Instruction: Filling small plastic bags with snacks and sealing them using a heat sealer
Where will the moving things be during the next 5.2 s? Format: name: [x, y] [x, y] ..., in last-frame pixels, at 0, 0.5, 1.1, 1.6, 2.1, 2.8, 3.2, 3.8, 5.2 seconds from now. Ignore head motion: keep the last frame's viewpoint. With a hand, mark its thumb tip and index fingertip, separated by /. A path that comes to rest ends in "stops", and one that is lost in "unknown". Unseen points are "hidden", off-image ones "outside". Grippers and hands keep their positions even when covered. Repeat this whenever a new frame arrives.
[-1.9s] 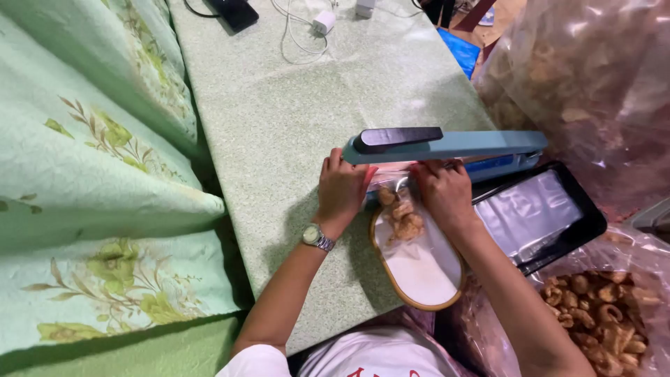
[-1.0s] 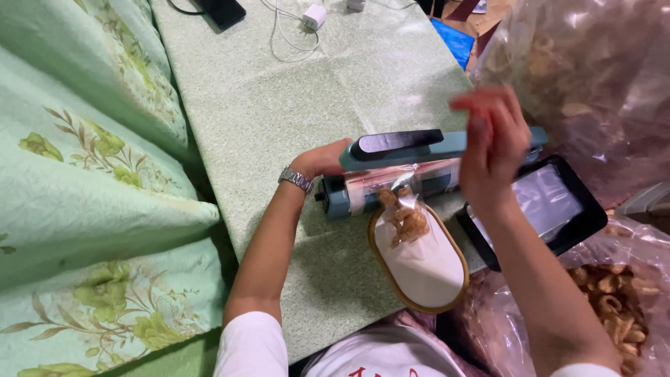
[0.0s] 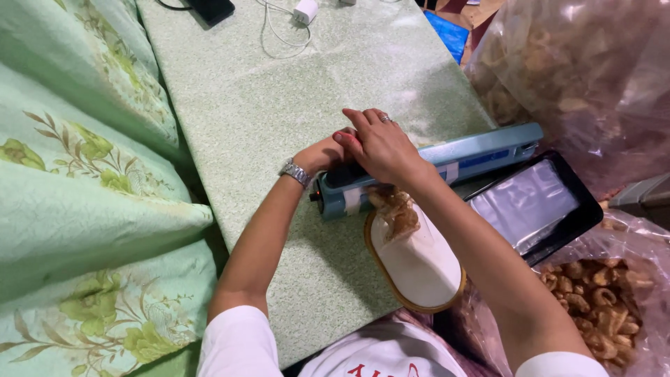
small clear snack bag: [396, 215] [396, 215] [396, 216] [399, 213] [416, 214] [575, 256] hidden hidden hidden
small clear snack bag: hidden hidden hidden hidden hidden hidden [555, 212] [535, 208] [610, 309]
metal scoop: hidden hidden hidden hidden hidden hidden [597, 340] [597, 340] [550, 330]
left hand: [354, 151]/[363, 152] [357, 148]/[354, 126] [378, 135]/[362, 133] [379, 135]/[362, 135] [445, 97]/[420, 87] [516, 258]/[501, 193] [527, 232]/[539, 213] [485, 232]/[490, 223] [584, 308]/[585, 299]
right hand: [338, 134]/[343, 111] [353, 123]/[352, 99] [413, 210]/[413, 195] [402, 201]/[403, 194] [423, 236]/[417, 194] [580, 261]/[579, 235] unknown

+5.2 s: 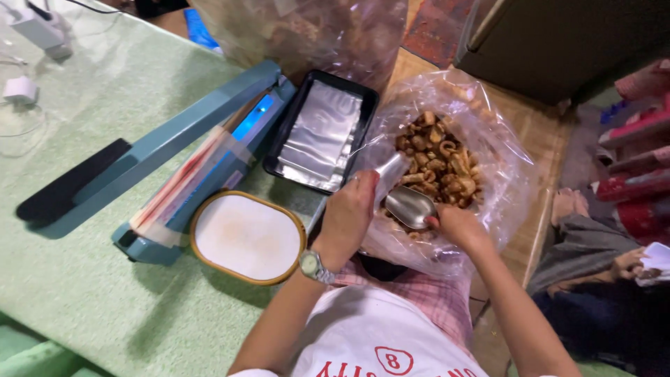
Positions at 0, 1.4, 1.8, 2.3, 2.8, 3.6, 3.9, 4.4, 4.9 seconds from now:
small clear snack bag: [385, 176] [386, 184] [382, 179] [374, 175] [405, 167] [420, 172] [422, 173] [426, 178] [426, 184]
metal scoop: [412, 208] [402, 186] [403, 192] [405, 193] [450, 192] [475, 189] [472, 190] [474, 188] [478, 191]
left hand: [375, 188]/[374, 180] [378, 187]/[374, 183] [367, 181]/[365, 177] [367, 173]/[369, 168] [406, 181]/[409, 173] [425, 182]/[428, 176] [427, 181]/[431, 176] [433, 180]/[436, 172] [430, 186]/[431, 181]
right hand: [424, 224]/[436, 221] [421, 199]/[415, 192] [415, 211]/[413, 197] [423, 212]/[422, 201] [461, 222]/[461, 204] [498, 222]/[497, 205] [494, 217]/[491, 203] [498, 216]/[496, 207] [506, 212]/[509, 218]

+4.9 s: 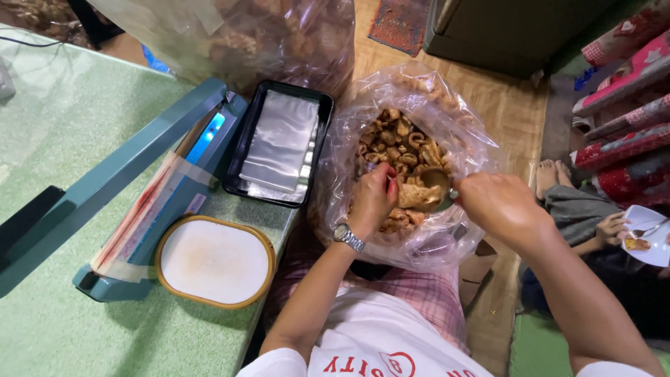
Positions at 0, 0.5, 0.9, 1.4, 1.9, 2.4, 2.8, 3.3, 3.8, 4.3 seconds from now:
small clear snack bag: [392, 182] [391, 186] [384, 182] [376, 178] [397, 182] [400, 173] [401, 184] [400, 187] [365, 162] [357, 183]
metal scoop: [427, 191] [427, 195] [447, 190] [395, 193] [401, 193] stops
large pork rind piece: hidden hidden hidden hidden hidden [421, 172] [419, 188] [453, 189] [424, 183] hidden
left hand: [396, 183]/[397, 178] [387, 180]/[388, 175] [367, 169]/[370, 167] [372, 167]/[373, 163] [404, 230]/[397, 165] [397, 200]/[374, 151] [382, 182]/[380, 154] [397, 215]/[383, 153] [384, 187]/[347, 143] [359, 196]/[366, 165]
right hand: [469, 203]/[473, 208] [476, 203]/[473, 216] [477, 207]/[480, 207] [404, 201]/[412, 182] [416, 180]/[411, 181] [461, 168]/[436, 178] [433, 202]/[428, 192] [481, 199]/[472, 197] [438, 202]/[438, 195] [391, 166]/[386, 161]

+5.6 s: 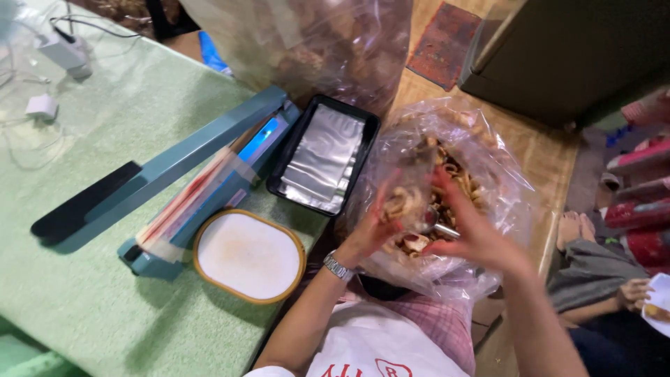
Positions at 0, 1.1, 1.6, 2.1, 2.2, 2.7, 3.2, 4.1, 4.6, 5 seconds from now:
small clear snack bag: [406, 199] [223, 230] [201, 237] [186, 254] [183, 257] [199, 282] [206, 241] [200, 240] stops
left hand: [407, 235]/[400, 171] [206, 268]/[208, 218] [173, 264]/[164, 228] [171, 251]/[162, 240] [166, 256]/[160, 247] [151, 262]/[144, 280] [147, 223]/[145, 231] [155, 212]/[166, 206] [150, 199]/[164, 208] [151, 199]/[155, 202]
right hand: [422, 248]/[439, 173] [260, 217]/[227, 213] [235, 226]/[225, 205] [205, 236]/[198, 229] [204, 238]/[196, 232] [203, 221]/[214, 217] [184, 197]/[185, 195] [30, 169]/[36, 160] [62, 209]/[51, 176] [70, 213]/[67, 181]

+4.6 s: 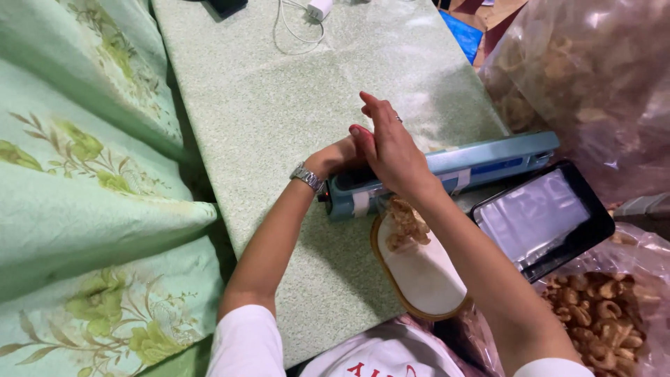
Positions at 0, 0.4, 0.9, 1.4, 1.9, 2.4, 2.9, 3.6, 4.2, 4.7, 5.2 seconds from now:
small clear snack bag: [405, 223] [405, 223] [405, 223] [409, 220] [405, 216] [407, 217] [457, 245] hidden hidden hidden hidden
small clear snack bag: hidden hidden hidden hidden hidden hidden hidden [609, 229] [544, 212] [581, 229] [621, 327]
left hand: [376, 151]/[374, 164] [373, 151]/[370, 153] [383, 145]/[381, 133] [396, 137]/[379, 138] [396, 134]/[376, 140] [425, 130]/[400, 124] [439, 256]/[416, 196] [568, 277]/[571, 244] [500, 228]/[501, 233] [548, 236]/[546, 238] [634, 362]/[603, 339]
right hand: [353, 128]/[362, 94] [348, 132]/[356, 102] [406, 105]/[385, 86] [435, 219]/[424, 218] [409, 209]/[407, 199] [413, 222]/[409, 199] [453, 265]/[463, 231] outside [512, 251]/[519, 244] [607, 259]/[605, 254] [550, 351]/[556, 346]

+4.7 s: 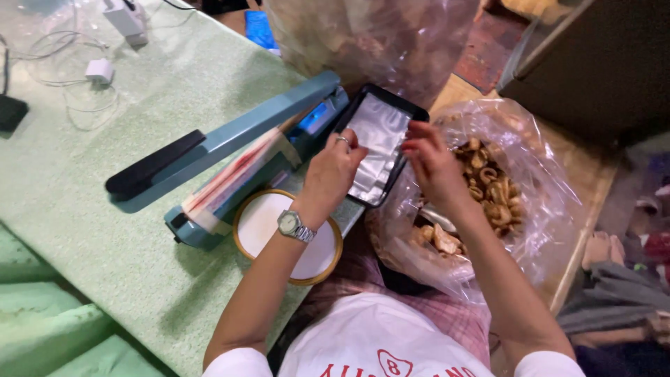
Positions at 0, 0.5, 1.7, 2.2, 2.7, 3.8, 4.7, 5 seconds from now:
small clear snack bag: [377, 141] [434, 201] [433, 201] [455, 209] [446, 194] [446, 212] [459, 196] [462, 201]
metal scoop: [438, 218] [453, 220] [451, 224] [441, 244] [450, 234] [482, 242] [486, 247] [488, 245]
left hand: [361, 160]/[361, 163] [456, 222]/[431, 218] [431, 202]/[429, 198] [441, 201]/[441, 198] [428, 185]/[427, 181] [446, 216]/[443, 211] [459, 213]/[460, 208] [463, 214]/[461, 206]
right hand: [408, 152]/[406, 149] [469, 241]/[473, 233] [471, 248]/[466, 237] [458, 258]/[459, 252] [481, 254]/[478, 248] [501, 278]/[498, 266] [503, 285]/[502, 275] [503, 284]/[503, 274]

